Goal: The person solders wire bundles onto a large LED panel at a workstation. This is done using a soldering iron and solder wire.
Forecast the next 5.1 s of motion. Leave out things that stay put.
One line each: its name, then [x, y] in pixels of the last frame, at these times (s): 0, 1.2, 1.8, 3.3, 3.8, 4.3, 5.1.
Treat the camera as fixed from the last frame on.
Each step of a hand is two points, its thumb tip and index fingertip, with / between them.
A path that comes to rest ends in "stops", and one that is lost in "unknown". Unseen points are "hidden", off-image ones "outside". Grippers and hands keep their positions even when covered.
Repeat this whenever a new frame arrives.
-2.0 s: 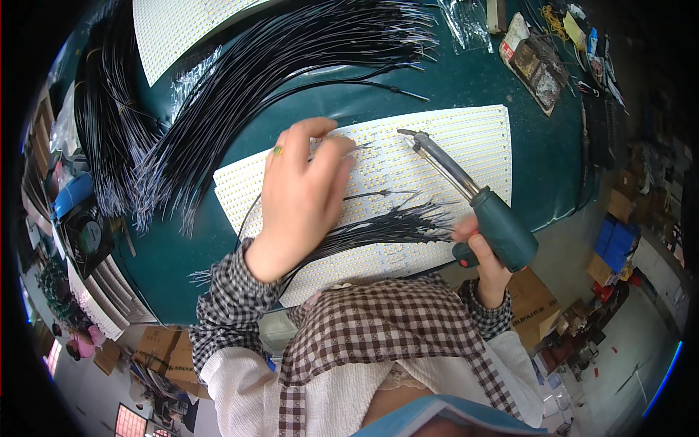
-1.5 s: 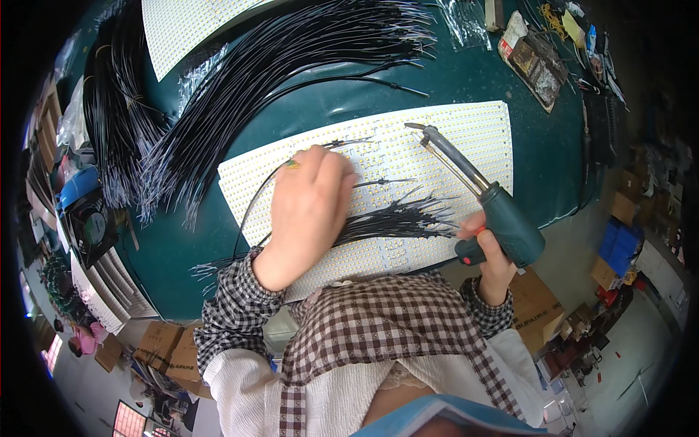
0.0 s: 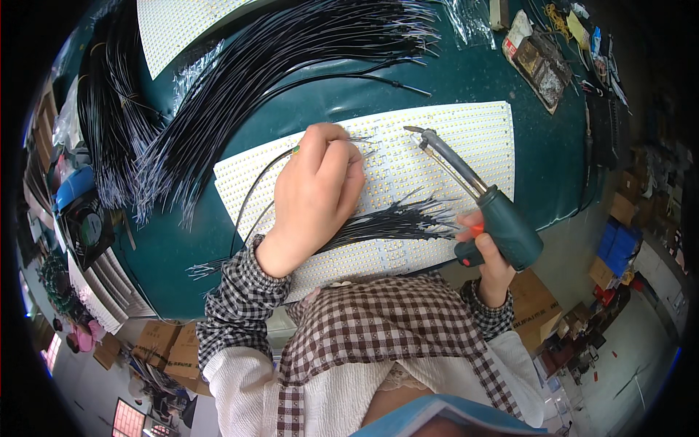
green soldering gun: [486, 198] [464, 208] [457, 207] [474, 205] [467, 207] [459, 207] [466, 208]
right hand: [470, 236]/[477, 204] [448, 245]/[455, 229] [440, 247]/[453, 223] [454, 242]/[461, 218] [447, 245]/[456, 225] stops

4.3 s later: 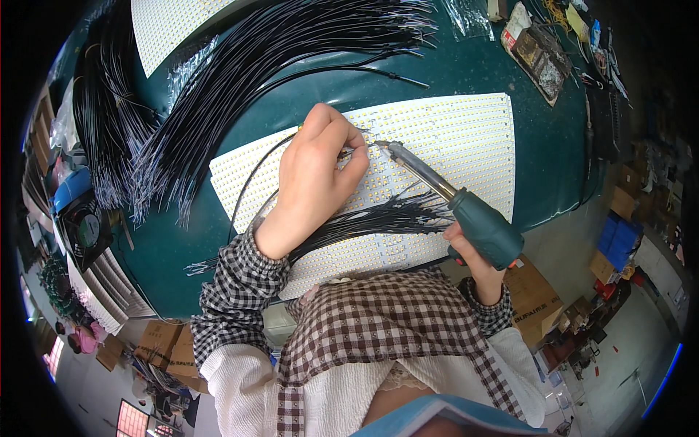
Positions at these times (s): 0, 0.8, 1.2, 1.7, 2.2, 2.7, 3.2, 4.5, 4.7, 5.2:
green soldering gun: [459, 200] [466, 201] [484, 201] [488, 202] [490, 203] [487, 204] [478, 206] [458, 210] [456, 210] [464, 211]
black lead wire: [271, 197] [271, 195] [261, 178] stops
black lead wire: hidden hidden hidden [329, 190] [297, 207] [276, 207] stops
left hand: [358, 151]/[353, 147] [358, 151]/[352, 147] [368, 204]/[365, 198] [329, 195]/[323, 191] [351, 179]/[348, 174] [358, 171]/[353, 165] [354, 165]/[347, 163] stops
right hand: [443, 241]/[453, 216] [446, 241]/[456, 219] [460, 235]/[465, 226] [467, 235]/[468, 231] [470, 236]/[472, 231] [464, 239]/[469, 227] [457, 242]/[466, 217] [440, 250]/[455, 222] stops

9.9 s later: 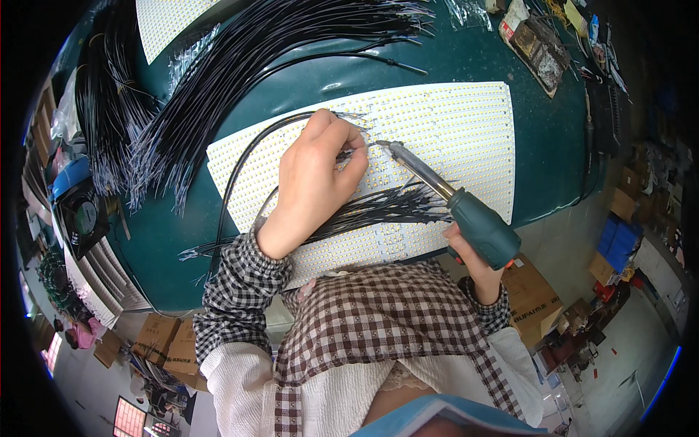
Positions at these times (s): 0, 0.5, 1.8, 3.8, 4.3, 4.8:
green soldering gun: [458, 200] [466, 201] [495, 203] [458, 209] [460, 210] [465, 207]
left hand: [358, 151]/[354, 147] [358, 151]/[354, 147] [390, 204]/[380, 202] [360, 164]/[353, 160] stops
right hand: [440, 240]/[455, 215] [446, 239]/[458, 217] [483, 239]/[475, 222] [439, 248]/[455, 220] [440, 247]/[455, 221] [445, 244]/[457, 217]

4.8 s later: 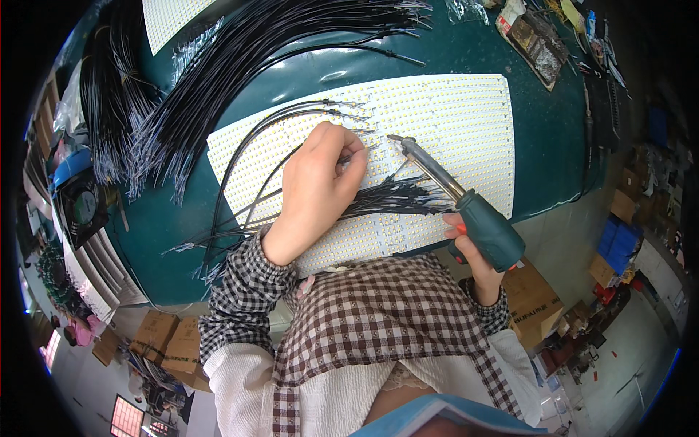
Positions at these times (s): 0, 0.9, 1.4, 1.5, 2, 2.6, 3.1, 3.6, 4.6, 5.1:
green soldering gun: [466, 201] [462, 205] [460, 204] [460, 204] [468, 203] [491, 199] [493, 197] [493, 203] [464, 210] [458, 208]
black lead wire: [275, 191] [277, 186] [277, 185] [278, 185] [278, 184] [272, 176] stops
black lead wire: hidden hidden hidden hidden hidden hidden [332, 174] [283, 213] [281, 200] [281, 201]
right hand: [446, 239]/[458, 211] [443, 242]/[458, 213] [442, 241]/[457, 214] [441, 242]/[456, 215] [447, 240]/[458, 218] [470, 232]/[472, 224] [473, 231]/[473, 221] [479, 239]/[473, 218] [445, 246]/[458, 223] [438, 247]/[455, 217]

